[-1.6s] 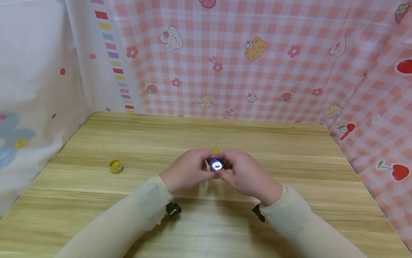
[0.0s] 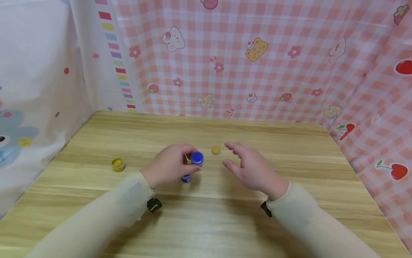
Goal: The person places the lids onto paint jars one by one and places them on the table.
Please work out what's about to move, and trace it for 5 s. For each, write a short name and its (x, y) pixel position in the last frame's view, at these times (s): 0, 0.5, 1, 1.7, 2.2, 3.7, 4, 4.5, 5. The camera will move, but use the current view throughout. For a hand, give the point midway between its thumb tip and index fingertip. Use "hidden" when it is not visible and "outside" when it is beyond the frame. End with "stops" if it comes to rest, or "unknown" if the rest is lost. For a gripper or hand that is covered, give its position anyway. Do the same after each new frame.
blue jar lid: (197, 157) (167, 159) (165, 169) stops
blue paint jar: (197, 162) (168, 164) (166, 173) stops
left hand: (199, 162) (172, 163) (169, 173) (168, 175) (168, 175) (128, 165) stops
right hand: (223, 151) (241, 145) (249, 143) stops

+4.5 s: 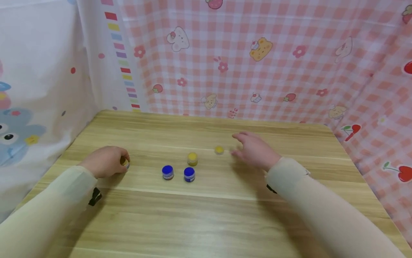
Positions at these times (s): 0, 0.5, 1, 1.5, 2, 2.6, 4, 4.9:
yellow paint jar: (125, 163) (125, 162) (125, 162) (125, 163) (125, 162) (126, 154) (205, 158) (208, 160)
yellow jar lid: (220, 150) (220, 150) (218, 149) hidden hidden (223, 146) (208, 153) (211, 158)
left hand: (131, 164) (132, 165) (132, 164) (132, 165) (131, 165) (134, 156) (206, 163) (211, 164)
right hand: (230, 143) (216, 148) (217, 149) (216, 149) (216, 148) (220, 147) (205, 155) (208, 158)

